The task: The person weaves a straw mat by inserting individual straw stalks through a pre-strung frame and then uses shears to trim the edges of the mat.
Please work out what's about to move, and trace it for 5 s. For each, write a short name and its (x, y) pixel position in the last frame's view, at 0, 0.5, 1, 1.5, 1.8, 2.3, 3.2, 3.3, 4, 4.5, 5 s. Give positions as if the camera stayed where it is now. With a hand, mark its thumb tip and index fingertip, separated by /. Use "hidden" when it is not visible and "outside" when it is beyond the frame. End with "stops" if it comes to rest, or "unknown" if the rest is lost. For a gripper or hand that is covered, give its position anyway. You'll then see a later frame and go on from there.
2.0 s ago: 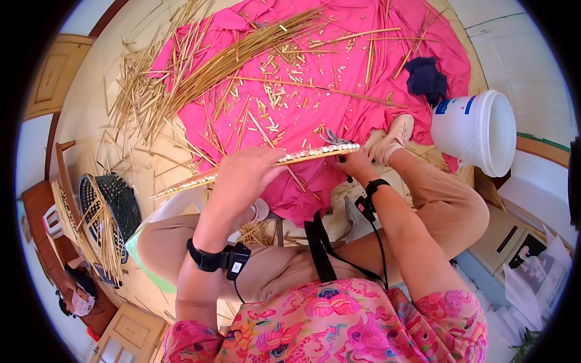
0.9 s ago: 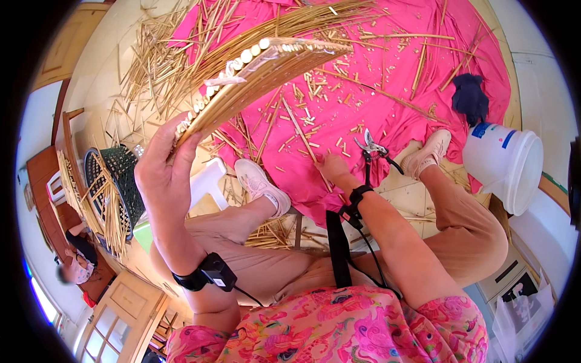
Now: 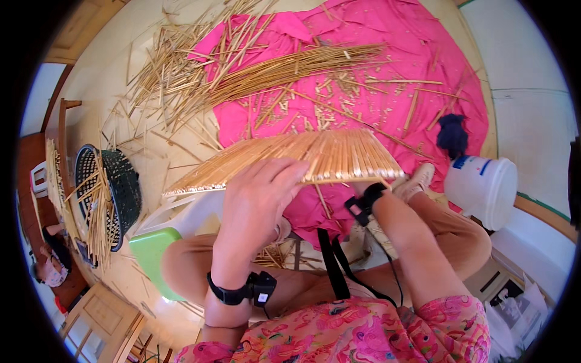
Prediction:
woven straw mat: (286, 156) (302, 172) (307, 178) (293, 172) (293, 170) (292, 170) (295, 170) (294, 168) (304, 170) (305, 169) (301, 166)
single straw stalk: (379, 240) (471, 169) (454, 184) (424, 190) (420, 197) (406, 227) (411, 162) (387, 181) (380, 207) (425, 196) (408, 219)
left hand: (294, 189)/(303, 165) (336, 182)/(341, 168) (347, 193)/(349, 179) (348, 198)/(350, 184) (347, 199)/(351, 184) (354, 198)/(351, 183) (364, 195)/(361, 172) (365, 188)/(363, 156) (356, 173)/(369, 159) (355, 185)/(362, 171) (351, 182)/(358, 174)
right hand: (339, 133)/(341, 136) (478, 159)/(471, 147) (418, 181)/(408, 178) (380, 199)/(380, 194) (377, 199)/(377, 194) (378, 208)/(379, 201) (394, 197)/(389, 187) (390, 221)/(381, 215) (380, 199)/(384, 173) (392, 185)/(394, 180) (383, 200)/(391, 197)

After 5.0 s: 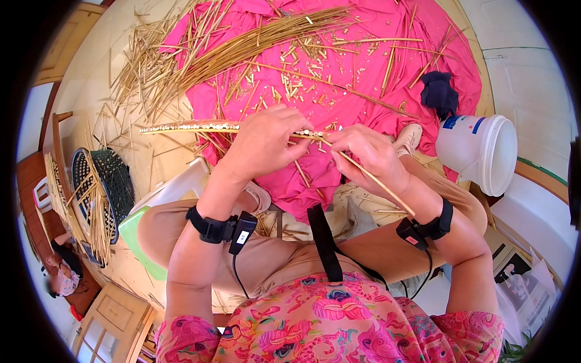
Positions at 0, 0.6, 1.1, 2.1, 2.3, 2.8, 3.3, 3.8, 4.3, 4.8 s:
woven straw mat: (241, 129) (240, 129) (240, 129) (237, 131) (238, 133) (242, 132) (241, 133) (252, 132) (236, 130) (234, 127)
single straw stalk: (368, 174) (361, 181) (360, 183) (363, 181) (368, 177) (363, 180) (343, 173) (345, 166) (354, 156) (353, 170)
left hand: (301, 140)/(307, 130) (303, 140)/(309, 129) (304, 141)/(306, 130) (303, 139)/(306, 130) (309, 139)/(305, 132) (307, 136)/(300, 134) (304, 129)/(296, 128) (295, 134)/(295, 123) (294, 134)/(295, 123) (298, 129)/(299, 119)
right hand: (337, 155)/(341, 149) (336, 158)/(338, 152) (336, 160)/(338, 152) (336, 152)/(341, 150) (337, 149)/(342, 146) (333, 153)/(334, 141) (322, 147)/(326, 134) (318, 140)/(320, 128) (317, 136)/(321, 129) (323, 131)/(324, 126)

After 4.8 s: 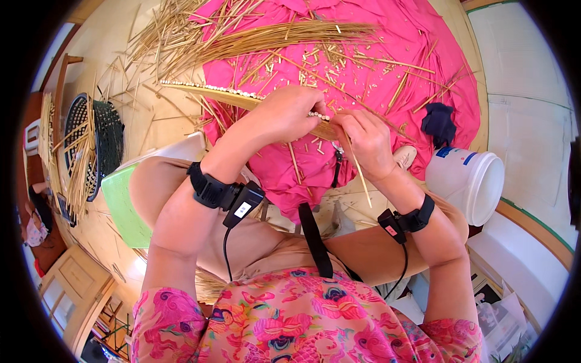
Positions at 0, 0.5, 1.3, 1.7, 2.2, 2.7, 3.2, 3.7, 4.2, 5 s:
single straw stalk: (358, 166) (369, 141) (380, 119) (378, 130) (403, 142) (388, 150) (382, 163) (380, 179) (382, 157) (372, 96)
left hand: (314, 119)/(316, 110) (319, 125)/(326, 119) (318, 127)/(320, 120) (322, 132)/(318, 124) (319, 127)/(317, 122) (322, 123)/(320, 118) (322, 120)/(320, 116) (321, 122)/(317, 118) (313, 125)/(318, 118) (315, 129)/(314, 122)
right hand: (337, 126)/(340, 121) (338, 126)/(342, 123) (332, 124)/(335, 123) (330, 129)/(331, 128) (360, 130)/(359, 127) (346, 139)/(344, 134) (344, 138)/(344, 134) (343, 141)/(342, 135) (341, 133)/(342, 129) (335, 115)/(336, 115)

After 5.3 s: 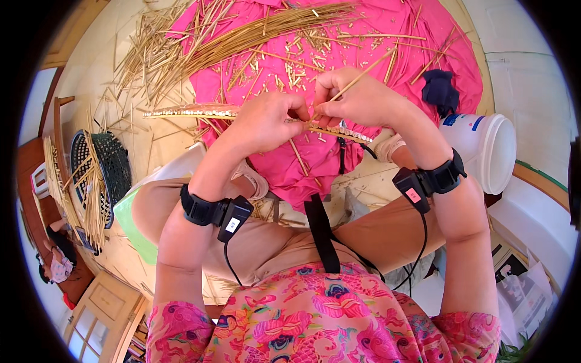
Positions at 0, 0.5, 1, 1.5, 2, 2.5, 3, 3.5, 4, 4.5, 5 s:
single straw stalk: (354, 82) (365, 138) (374, 144) (359, 169) (343, 189) (370, 140) (355, 144) (365, 166) (365, 98) (368, 108) (368, 139)
left hand: (304, 126)/(301, 119) (303, 130)/(302, 121) (302, 130)/(300, 122) (297, 129)/(296, 124) (296, 133)/(297, 128) (297, 138)/(297, 129) (295, 135)/(293, 129) (294, 140)/(293, 132) (295, 142)/(293, 132) (298, 136)/(296, 126) (298, 136)/(296, 125)
right hand: (318, 109)/(321, 108) (326, 129)/(325, 123) (325, 139)/(330, 133) (321, 141)/(328, 136) (321, 151)/(323, 145) (321, 140)/(324, 135) (319, 138)/(323, 132) (320, 144)/(321, 138) (324, 121)/(329, 117) (319, 127)/(320, 125) (322, 140)/(325, 136)

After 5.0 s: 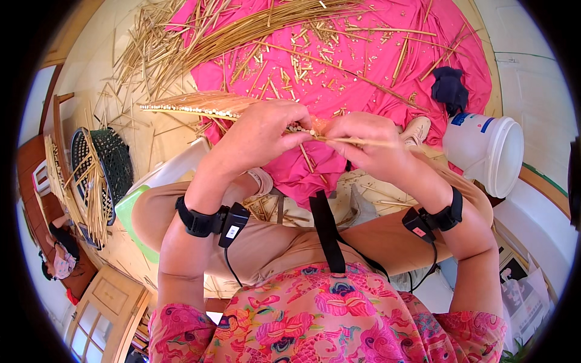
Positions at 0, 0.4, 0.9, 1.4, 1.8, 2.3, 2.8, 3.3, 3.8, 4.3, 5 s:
woven straw mat: (243, 106) (242, 106) (242, 106) (241, 106) (241, 106) (242, 106) (241, 106) (242, 106) (243, 106) (245, 106) (285, 94)
single straw stalk: (379, 143) (394, 144) (389, 136) (391, 151) (389, 139) (395, 125) (389, 137) (392, 127) (386, 150) (400, 105) (436, 53)
right hand: (332, 142)/(334, 139) (337, 142)/(337, 135) (333, 141)/(334, 134) (340, 146)/(339, 140) (333, 140)/(336, 133) (335, 136)/(338, 131) (334, 138)/(337, 131) (333, 133)/(334, 128) (336, 143)/(340, 138) (341, 122)/(345, 122) (398, 63)/(396, 66)

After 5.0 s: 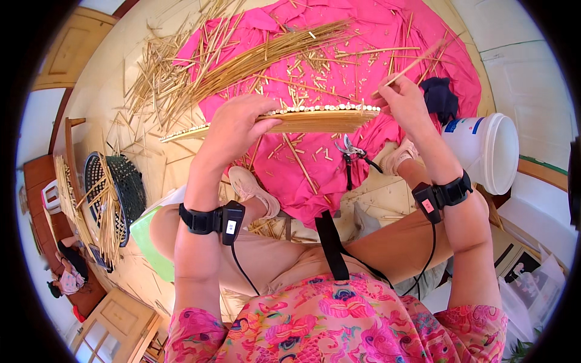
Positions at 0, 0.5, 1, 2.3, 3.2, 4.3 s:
woven straw mat: (281, 121) (289, 106) (309, 119) (320, 107) (310, 102) (307, 113)
single straw stalk: (410, 66) (369, 37) (343, 11) (309, 43) (312, 52) (306, 68)
left hand: (274, 123)/(275, 107) (266, 95)/(256, 75) (278, 81)/(273, 51) (273, 86)/(269, 82) (253, 79)/(252, 79) (265, 104)/(269, 88)
right hand: (378, 82)/(377, 85) (372, 78)/(363, 60) (369, 56)/(368, 46) (348, 77)/(365, 62) (349, 86)/(370, 75) (349, 95)/(368, 83)

